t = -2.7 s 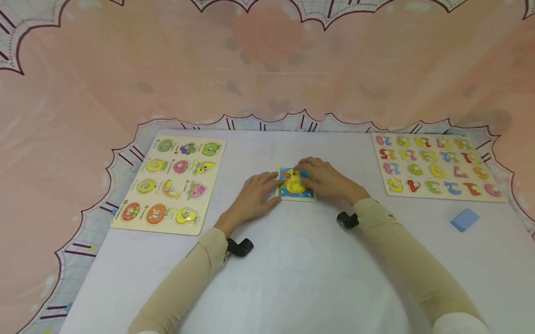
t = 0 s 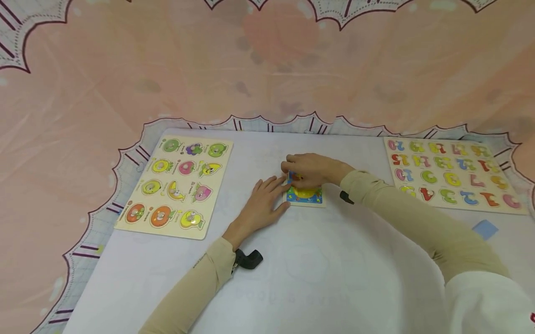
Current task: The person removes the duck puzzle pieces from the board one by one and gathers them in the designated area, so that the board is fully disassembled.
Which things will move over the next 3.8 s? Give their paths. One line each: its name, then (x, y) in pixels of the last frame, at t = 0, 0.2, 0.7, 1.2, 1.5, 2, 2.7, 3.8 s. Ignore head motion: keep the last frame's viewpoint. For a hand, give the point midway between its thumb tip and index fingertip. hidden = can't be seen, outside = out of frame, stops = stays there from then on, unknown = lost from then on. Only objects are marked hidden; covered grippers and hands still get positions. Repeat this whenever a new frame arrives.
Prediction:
blue puzzle piece with orange duck beak: (291, 177) (291, 176) (293, 175) (297, 172) (304, 169) (315, 171) (337, 173) hidden
right hand: (283, 180) (282, 177) (284, 177) (286, 174) (288, 172) (303, 173) (327, 176) (313, 178)

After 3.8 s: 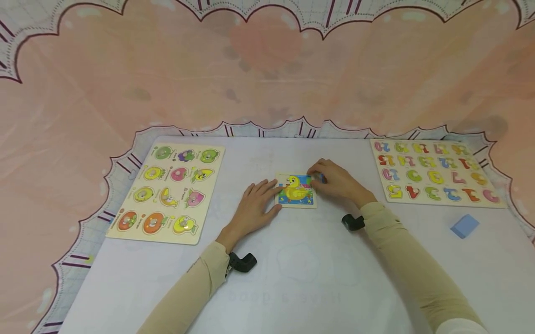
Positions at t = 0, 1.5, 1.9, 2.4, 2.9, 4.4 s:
puzzle piece with yellow duck head: (294, 181) (293, 181) (295, 179) (296, 176) (301, 170) (339, 175)
right hand: (304, 180) (285, 182) (287, 180) (288, 177) (293, 172) (333, 177)

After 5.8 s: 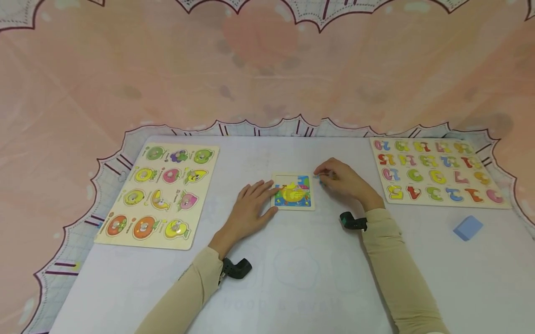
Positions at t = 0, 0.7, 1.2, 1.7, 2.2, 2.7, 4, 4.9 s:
blue corner puzzle piece with green patch: (303, 181) (303, 181) (304, 182) (304, 182) (304, 181) (304, 181) (325, 175) (354, 174)
left hand: (273, 198) (300, 207) unknown
right hand: (312, 176) (297, 183) (296, 183) (298, 181) (298, 181) (297, 182) (321, 181) (352, 176)

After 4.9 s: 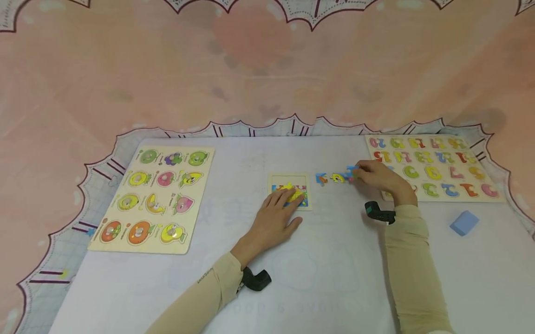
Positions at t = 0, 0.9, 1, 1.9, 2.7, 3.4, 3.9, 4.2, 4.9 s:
blue and yellow duck chest puzzle piece: (277, 188) (277, 188) (277, 188) (277, 188) (279, 190) (280, 190) (284, 186) (290, 185) (315, 188)
left hand: (297, 207) (295, 206) (292, 203) (271, 189) unknown
right hand: (349, 174) (349, 175) (349, 172) (280, 186) (279, 188) (277, 189) (282, 185) (289, 185) (313, 185)

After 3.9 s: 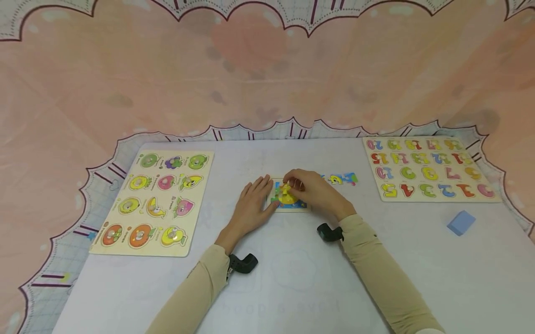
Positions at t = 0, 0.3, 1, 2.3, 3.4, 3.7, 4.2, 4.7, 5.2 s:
blue and yellow duck chest puzzle piece: (283, 187) (289, 187) (313, 189) hidden hidden hidden hidden hidden hidden
yellow duck body puzzle piece: (288, 193) (288, 193) (288, 193) (288, 193) (290, 192) (290, 191) (290, 191) (293, 190) (308, 188)
right hand: (281, 187) (287, 187) (312, 187) (297, 190) (289, 189) (288, 190) (288, 190) (289, 188) (306, 183)

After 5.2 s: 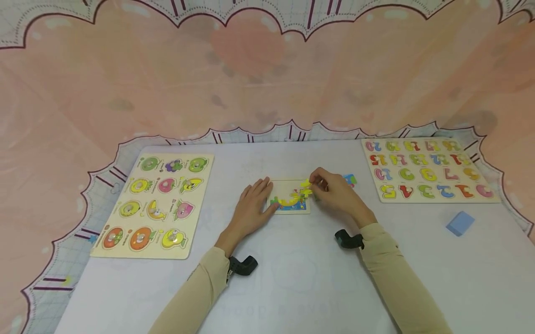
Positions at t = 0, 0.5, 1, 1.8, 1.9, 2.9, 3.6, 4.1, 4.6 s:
yellow duck body puzzle piece: (307, 189) (325, 190) (338, 194) hidden hidden hidden hidden hidden hidden
pink and yellow duck tail puzzle piece: (298, 196) (298, 196) (298, 196) (298, 196) (298, 196) (296, 195) (296, 195) (307, 194) (325, 192)
right hand: (305, 185) (323, 186) (335, 191) (315, 189) (308, 190) (292, 195) (292, 193) (303, 190) (320, 187)

